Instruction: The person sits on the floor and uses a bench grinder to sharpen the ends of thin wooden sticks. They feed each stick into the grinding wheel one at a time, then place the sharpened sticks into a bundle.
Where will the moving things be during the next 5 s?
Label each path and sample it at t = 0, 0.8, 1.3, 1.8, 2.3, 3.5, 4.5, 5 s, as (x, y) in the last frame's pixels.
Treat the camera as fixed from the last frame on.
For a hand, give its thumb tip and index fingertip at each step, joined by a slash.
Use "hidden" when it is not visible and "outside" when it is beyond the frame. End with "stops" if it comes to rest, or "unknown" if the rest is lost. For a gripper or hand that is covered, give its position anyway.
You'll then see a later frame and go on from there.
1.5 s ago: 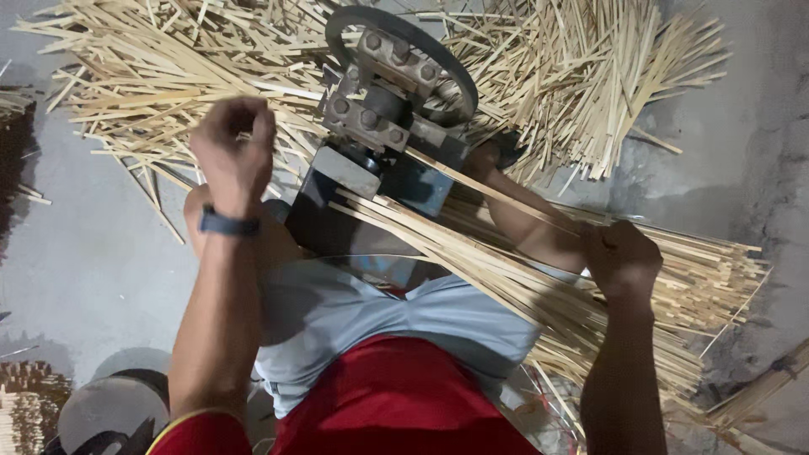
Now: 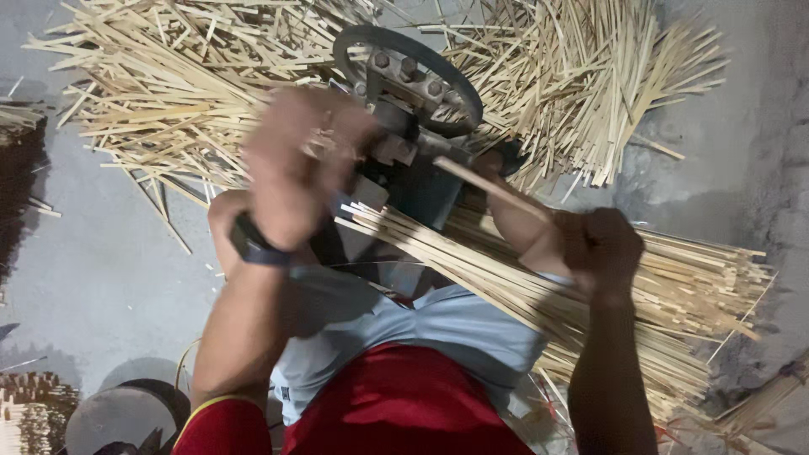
thin bamboo stick: hidden hidden (505, 240) (443, 178) hidden hidden hidden hidden
thin bamboo stick: hidden hidden hidden hidden hidden (482, 252) (513, 208) (446, 175)
left hand: (345, 138)/(351, 127) (286, 79)/(289, 77) (279, 84)/(281, 83) (308, 89)/(305, 80) (253, 67)/(267, 65) (215, 74)/(242, 69) (247, 70)/(263, 102) (294, 81)/(291, 69)
right hand: (560, 209)/(563, 227) (476, 262)/(479, 252) (561, 247)/(558, 244) (513, 208)/(516, 214) (555, 243)/(555, 236) (527, 259)/(530, 255) (581, 249)/(583, 243) (512, 212)/(522, 212)

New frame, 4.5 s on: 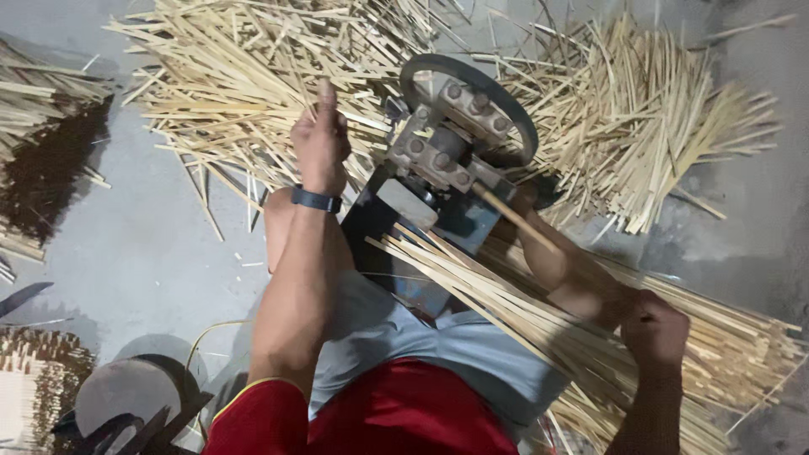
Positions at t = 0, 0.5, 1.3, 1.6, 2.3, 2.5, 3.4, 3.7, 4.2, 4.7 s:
small handful of thin bamboo strips: hidden (308, 54) (553, 190) (315, 49) (319, 61) (295, 75) (328, 81) (290, 77) (285, 89) (296, 90)
thin bamboo stick: (550, 246) (489, 204) hidden hidden hidden hidden hidden hidden hidden hidden
thin bamboo stick: hidden hidden hidden hidden (525, 277) (548, 256) hidden hidden hidden hidden
thin bamboo stick: hidden hidden hidden hidden hidden hidden (523, 265) (562, 249) (508, 219) hidden
left hand: (324, 84)/(332, 114) (366, 100)/(363, 87) (485, 197)/(481, 181) (365, 73)/(354, 74) (319, 88)/(345, 90) (331, 89)/(337, 91) (365, 97)/(374, 91) (336, 88)/(348, 95) (328, 92)/(328, 112) (338, 96)/(335, 110)
right hand: (616, 298)/(618, 293) (551, 252)/(560, 253) (564, 231)/(567, 225) (546, 239)/(551, 235) (529, 286)/(530, 279) (555, 261)/(555, 253) (573, 289)/(575, 279) (636, 294)/(631, 298) (523, 279)/(528, 280) (553, 291)/(555, 284)

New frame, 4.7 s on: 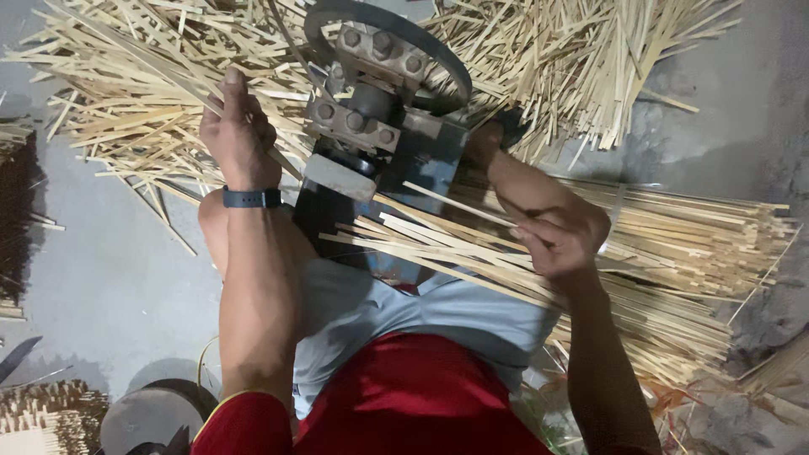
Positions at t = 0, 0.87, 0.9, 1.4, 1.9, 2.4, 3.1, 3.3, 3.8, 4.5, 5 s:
small handful of thin bamboo strips: (183, 78) (192, 66) (192, 66) (459, 157) (164, 36) (177, 57) (208, 48) (205, 50) (215, 65) (203, 56) (200, 66)
thin bamboo stick: hidden hidden hidden hidden (478, 163) (414, 147) hidden hidden hidden hidden hidden
thin bamboo stick: hidden hidden hidden hidden hidden hidden (451, 162) (433, 156) hidden hidden hidden
thin bamboo stick: hidden hidden hidden hidden hidden hidden hidden hidden hidden (516, 186) (363, 130)
left hand: (233, 74)/(239, 91) (257, 74)/(263, 75) (253, 71)/(259, 73) (429, 192)/(443, 190) (211, 24)/(235, 42) (217, 70)/(230, 64) (240, 64)/(259, 71) (234, 67)/(254, 73) (235, 68)/(255, 74) (240, 63)/(249, 82) (261, 70)/(269, 72)
right hand: (519, 230)/(519, 223) (481, 232)/(483, 223) (481, 237)/(483, 228) (488, 213)/(508, 176) (519, 174)/(528, 175) (468, 229)/(479, 226) (484, 176)/(486, 168) (478, 189)/(485, 172) (504, 196)/(514, 181) (536, 191)/(543, 190) (469, 226)/(469, 228)

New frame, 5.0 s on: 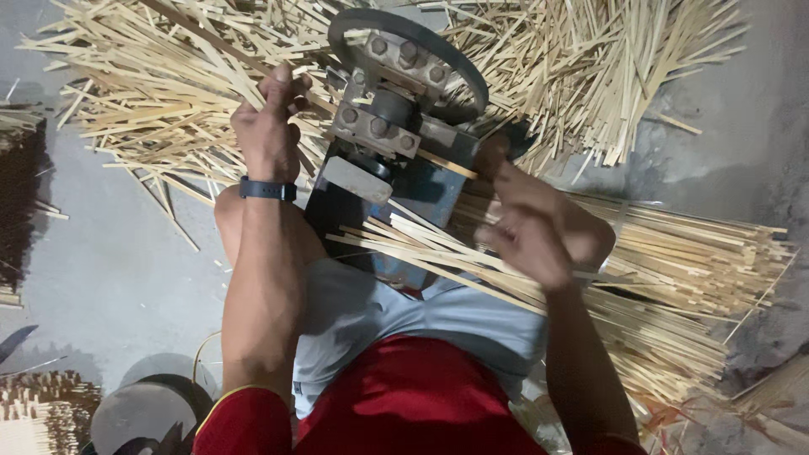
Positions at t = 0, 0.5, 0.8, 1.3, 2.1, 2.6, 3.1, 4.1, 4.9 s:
small handful of thin bamboo strips: (225, 66) (159, 67) (179, 70) (200, 62) (174, 68) (172, 66) (176, 69) (181, 68) (160, 68)
thin bamboo stick: hidden (501, 244) (493, 245) (443, 163) hidden hidden hidden hidden hidden
thin bamboo stick: hidden hidden hidden hidden (506, 206) (458, 174) hidden hidden hidden
left hand: (284, 72)/(291, 75) (194, 58)/(227, 43) (208, 60)/(245, 61) (226, 60)/(267, 74) (228, 62)/(254, 82) (228, 63)/(254, 84) (237, 64)/(262, 81) (235, 61)/(252, 74) (196, 70)/(233, 76)
right hand: (477, 235)/(476, 237) (502, 244)/(501, 240) (503, 250)/(501, 248) (474, 192)/(467, 175) (512, 219)/(519, 209) (472, 216)/(479, 201) (538, 214)/(541, 213) (536, 205)/(538, 210) (482, 257)/(480, 251)

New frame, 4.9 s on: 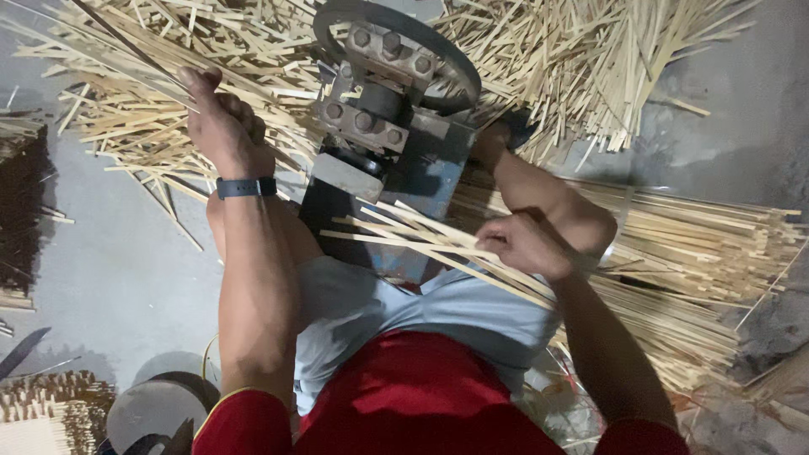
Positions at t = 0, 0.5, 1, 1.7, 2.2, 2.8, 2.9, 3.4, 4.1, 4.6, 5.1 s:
small handful of thin bamboo strips: (145, 70) (150, 69) (169, 68) (211, 80) (144, 78) (122, 66) (188, 71) (138, 67) (192, 49) (31, 157) (57, 133)
thin bamboo stick: (480, 243) (495, 220) (499, 180) hidden hidden hidden hidden hidden hidden hidden hidden
thin bamboo stick: hidden hidden hidden hidden (503, 193) (484, 165) (416, 135) hidden hidden hidden hidden
thin bamboo stick: hidden hidden hidden hidden (479, 244) (479, 244) (479, 244) (491, 233) (468, 169) hidden hidden
thin bamboo stick: hidden hidden hidden hidden (445, 255) (445, 255) (445, 255) (445, 255) (445, 255) (441, 255) (516, 182)
left hand: (181, 70)/(221, 75) (182, 73)/(220, 78) (215, 63)/(237, 78) (283, 91)/(289, 92) (193, 63)/(204, 63) (178, 53)/(164, 45) (254, 73)/(265, 87) (202, 71)/(216, 70) (195, 63)/(245, 76) outside/(11, 119) unknown
right hand: (481, 249)/(479, 244) (532, 230)/(532, 230) (546, 194)/(558, 203) (485, 248)/(485, 239) (561, 212)/(563, 209) (536, 196)/(535, 187) (516, 220)/(513, 211) (502, 239)/(503, 232) (484, 196)/(494, 173) (494, 257)/(494, 252) (591, 216)/(590, 210)

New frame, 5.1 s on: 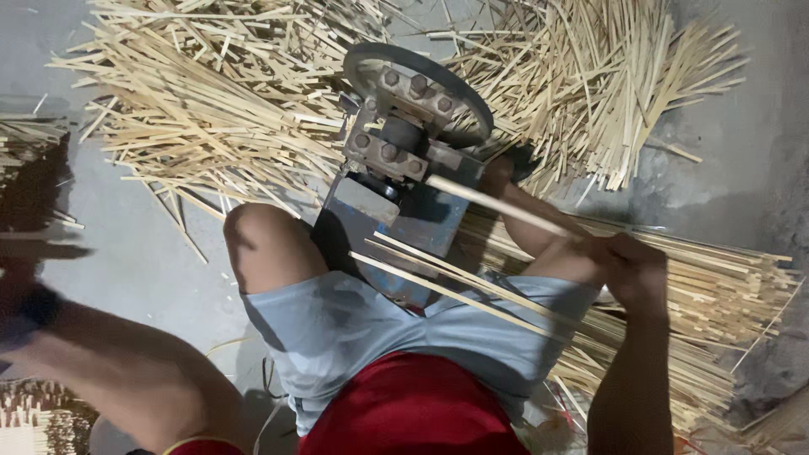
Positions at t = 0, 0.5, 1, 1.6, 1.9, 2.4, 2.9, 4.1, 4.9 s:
small handful of thin bamboo strips: (104, 147) (133, 126) (233, 126) (350, 170) (276, 175) (389, 167) (136, 141) (252, 103) (233, 106)
thin bamboo stick: (525, 216) (505, 213) (294, 119) (429, 243) (437, 225) (478, 249) (514, 217) hidden hidden
thin bamboo stick: (468, 276) (468, 276) (468, 276) (468, 276) (468, 276) (468, 276) (468, 276) (475, 199) hidden
thin bamboo stick: hidden hidden hidden hidden hidden hidden (461, 281) (461, 281) (519, 215)
right hand: (592, 252)/(592, 246) (535, 233)/(553, 224) (493, 229)/(508, 204) (491, 189)/(513, 166) (556, 207)/(555, 200) (549, 225)/(547, 218) (561, 235)/(564, 226) (501, 232)/(511, 226) (564, 246)/(571, 238)

